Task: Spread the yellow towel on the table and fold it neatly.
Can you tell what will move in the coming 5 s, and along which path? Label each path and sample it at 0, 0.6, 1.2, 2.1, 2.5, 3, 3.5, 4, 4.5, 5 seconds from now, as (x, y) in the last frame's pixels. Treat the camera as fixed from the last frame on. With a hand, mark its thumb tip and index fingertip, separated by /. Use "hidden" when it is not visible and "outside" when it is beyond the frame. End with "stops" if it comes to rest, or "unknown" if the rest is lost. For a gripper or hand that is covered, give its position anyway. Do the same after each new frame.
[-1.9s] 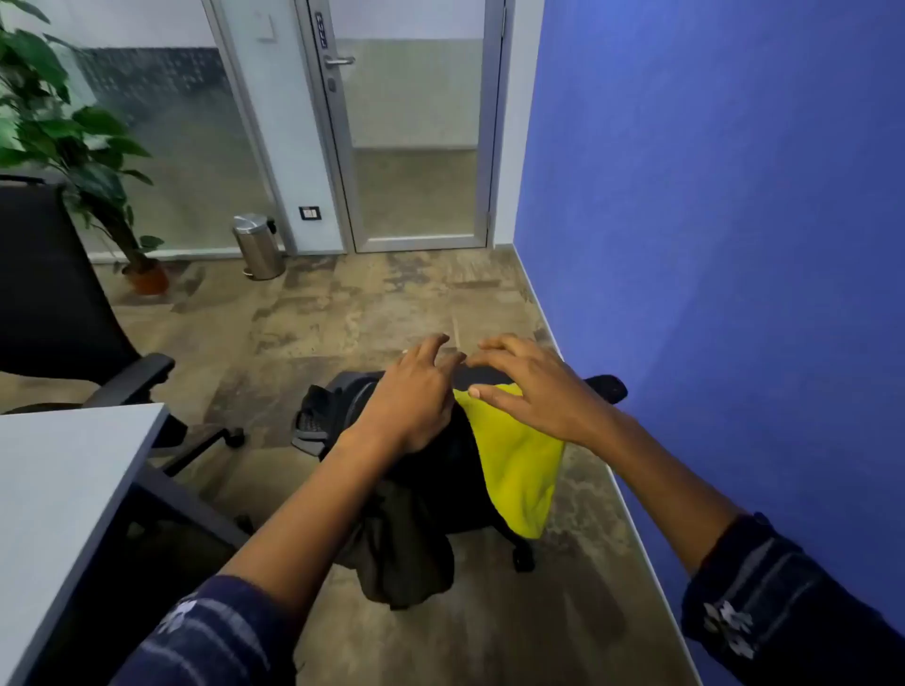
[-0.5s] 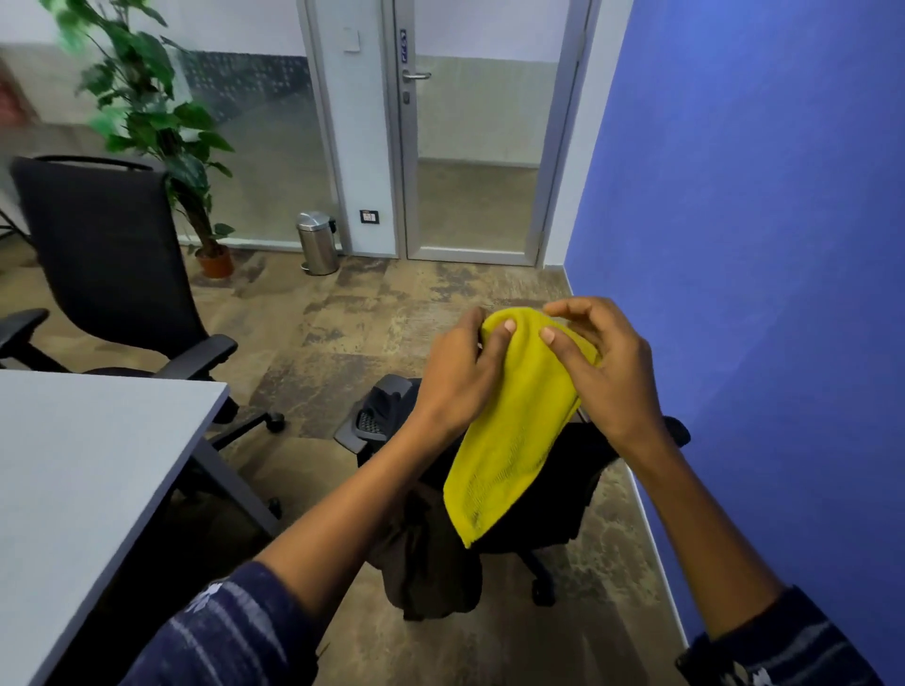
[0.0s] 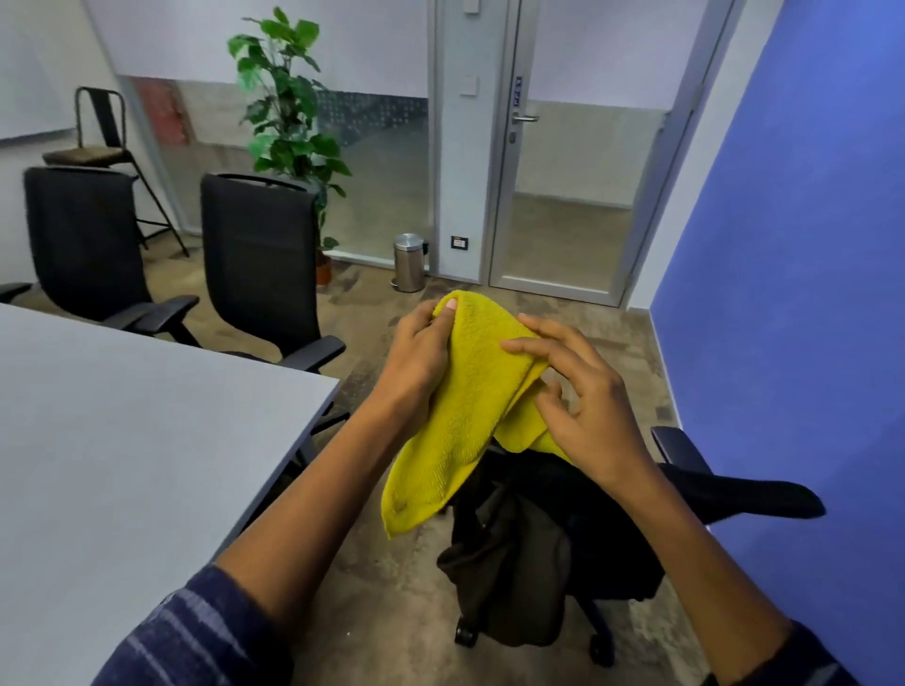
yellow towel: (464, 403) (113, 465) outside outside outside outside outside outside outside outside
left hand: (453, 298)/(471, 304) (154, 326)/(188, 337) outside outside outside outside outside outside outside outside
right hand: (543, 388)/(504, 345) (208, 360)/(176, 341) outside outside outside outside outside outside outside outside

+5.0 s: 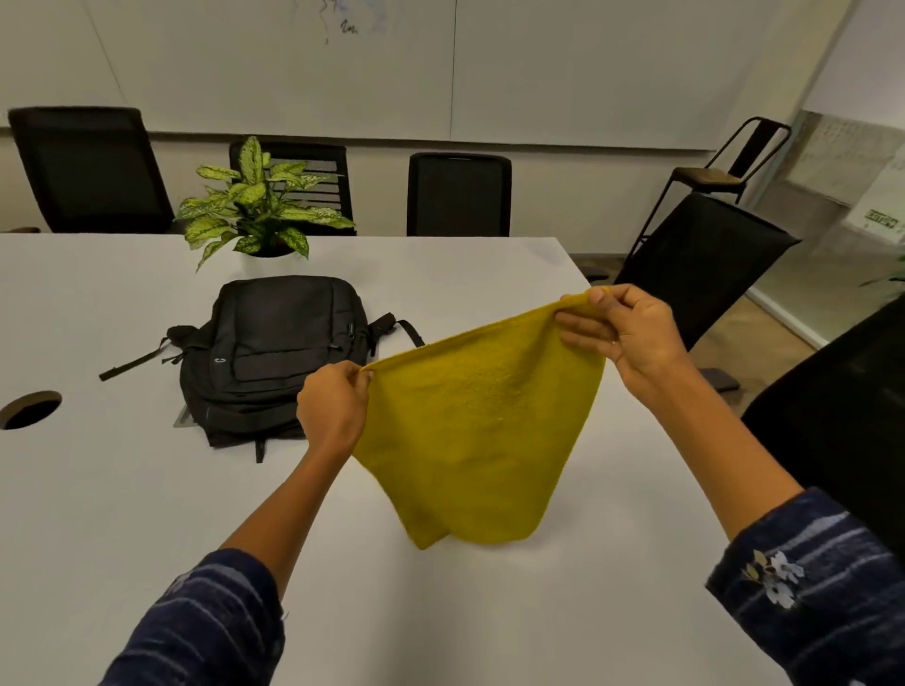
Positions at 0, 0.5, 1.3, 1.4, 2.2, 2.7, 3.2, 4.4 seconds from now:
yellow towel: (474, 424) (493, 334) (481, 473) (481, 491) (474, 502) stops
left hand: (364, 364)/(360, 370) (382, 269)/(381, 270) (401, 549)/(405, 536) (402, 578)/(407, 566) (439, 559)/(414, 522) (428, 565)/(412, 524) (376, 567)/(364, 541) (465, 511)/(454, 479)
right hand: (591, 291)/(582, 294) (603, 247)/(595, 248) (590, 520)/(592, 524) (591, 555)/(593, 558) (444, 557)/(461, 516) (523, 535)/(558, 505) (523, 535)/(556, 508) (516, 519)/(546, 499)

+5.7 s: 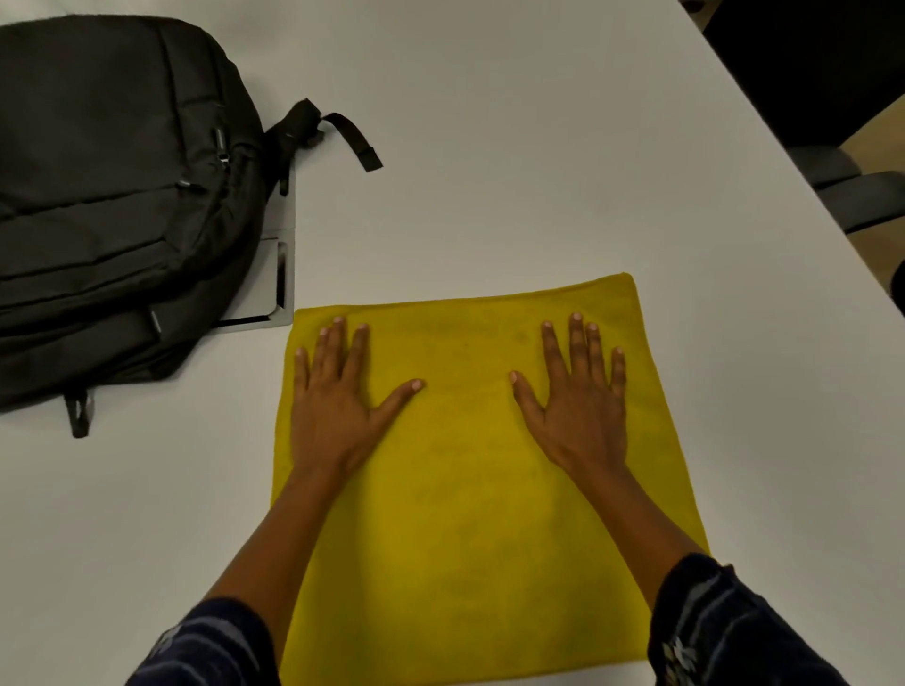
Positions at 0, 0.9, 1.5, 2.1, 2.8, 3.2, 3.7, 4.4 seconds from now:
yellow towel: (478, 474) (467, 465) (468, 471) (484, 498) (491, 575) (488, 595) (485, 618) (483, 619)
left hand: (410, 381)/(359, 321) (408, 380)/(356, 318) (364, 325)/(342, 301) (281, 357)/(298, 347) (268, 668)/(283, 652) outside outside outside
right hand: (517, 372)/(554, 322) (553, 322)/(594, 277) (569, 309)/(587, 265) (602, 382)/(607, 352) (721, 634)/(715, 623) (724, 655)/(712, 641) (722, 674)/(725, 654) outside

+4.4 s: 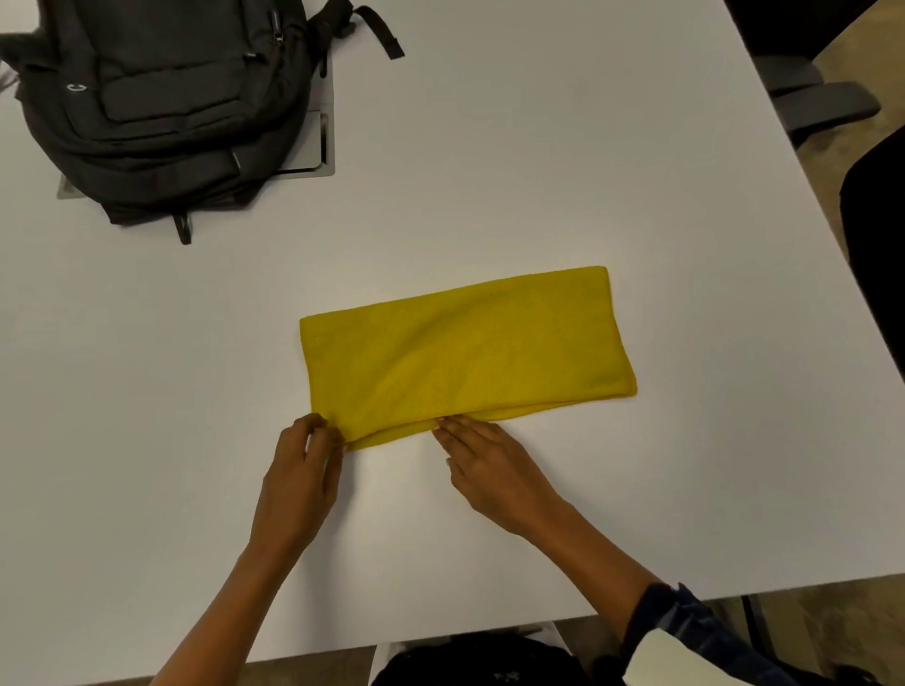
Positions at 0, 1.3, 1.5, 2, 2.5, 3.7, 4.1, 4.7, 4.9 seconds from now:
yellow towel: (467, 355) (461, 375) (463, 372) (460, 373) (469, 371) (444, 391) (372, 393) (367, 390) (361, 386)
left hand: (339, 450)/(330, 436) (389, 399)/(364, 398) (423, 362)/(393, 337) (419, 364)/(381, 318) (427, 367)/(380, 314) (274, 406)/(277, 382) (278, 408)/(281, 392) (277, 409)/(290, 388) (271, 384)/(273, 374)
right hand: (452, 465)/(442, 428) (543, 419)/(556, 418) (519, 365)/(524, 359) (447, 346)/(473, 302) (558, 315)/(599, 278) (563, 353)/(581, 353) (368, 360)/(404, 313) (287, 378)/(290, 353) (291, 371)/(293, 354)

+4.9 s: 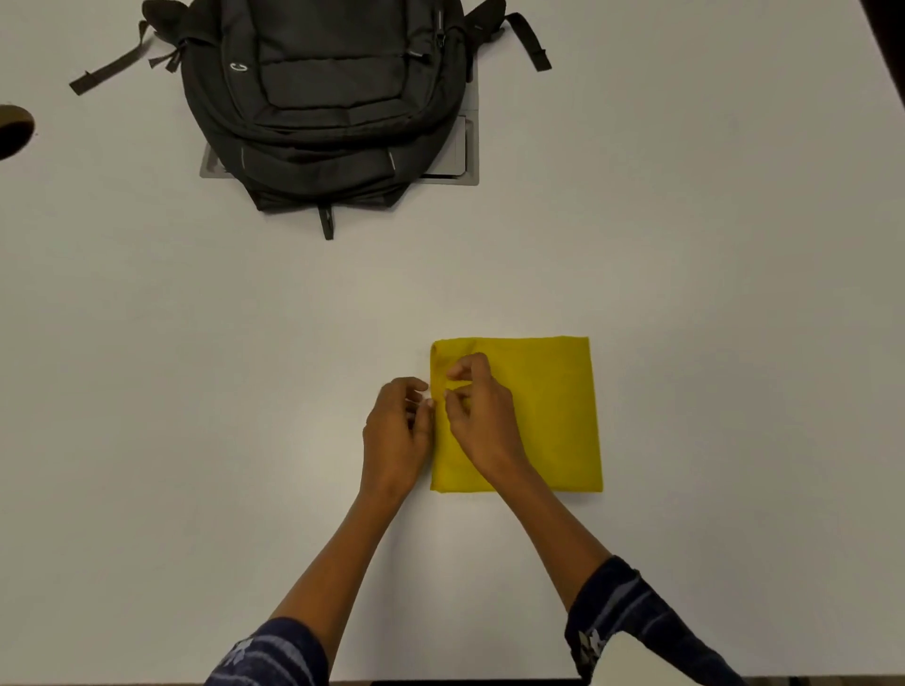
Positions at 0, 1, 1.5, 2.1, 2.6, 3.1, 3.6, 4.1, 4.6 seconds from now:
left hand: (424, 399)/(425, 388) (450, 336)/(450, 331) (483, 341)/(478, 335) (492, 314)/(485, 316) (513, 379)/(505, 338) (519, 387)/(479, 330) (449, 402)/(444, 377) (467, 425)/(468, 394) (457, 413)/(467, 386)
right hand: (451, 389)/(453, 372) (572, 352)/(573, 350) (579, 366)/(577, 368) (600, 365)/(603, 355) (510, 389)/(532, 354) (568, 365)/(624, 342) (590, 414)/(616, 398) (507, 402)/(542, 345) (472, 412)/(494, 362)

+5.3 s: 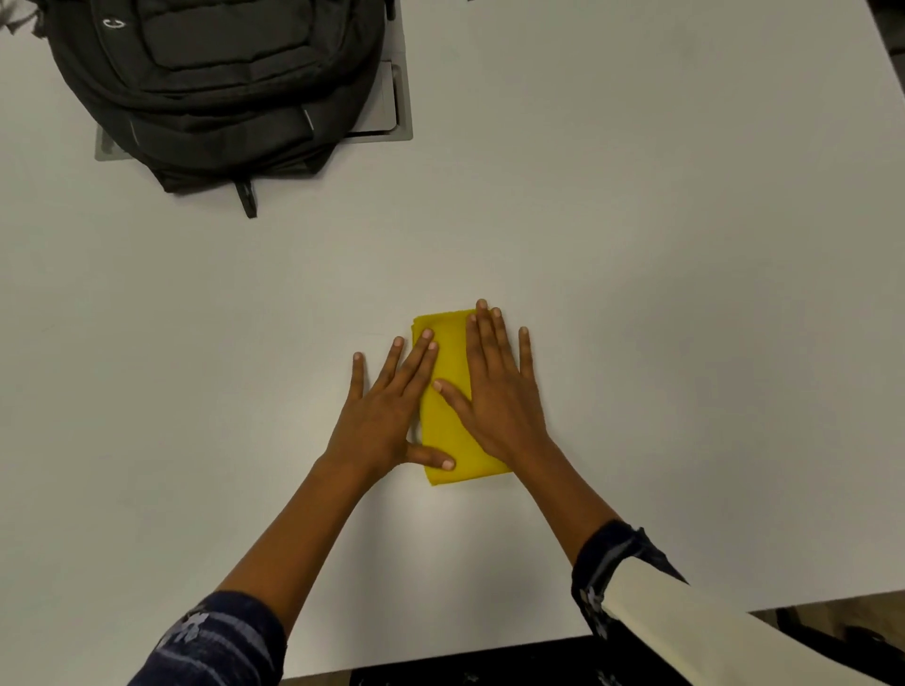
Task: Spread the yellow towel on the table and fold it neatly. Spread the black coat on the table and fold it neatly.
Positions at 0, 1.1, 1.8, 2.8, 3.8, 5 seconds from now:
yellow towel: (455, 389) (471, 350) (520, 238) (566, 23) outside outside
left hand: (457, 462)/(429, 342) (476, 405)/(422, 350) (488, 286)/(488, 241) (541, 99)/(530, 46) (547, 40)/(538, 3) outside
right hand: (438, 375)/(475, 313) (495, 352)/(523, 286) (512, 296)/(525, 246) (544, 93)/(563, 38) (565, 32)/outside (885, 394)/(884, 327)

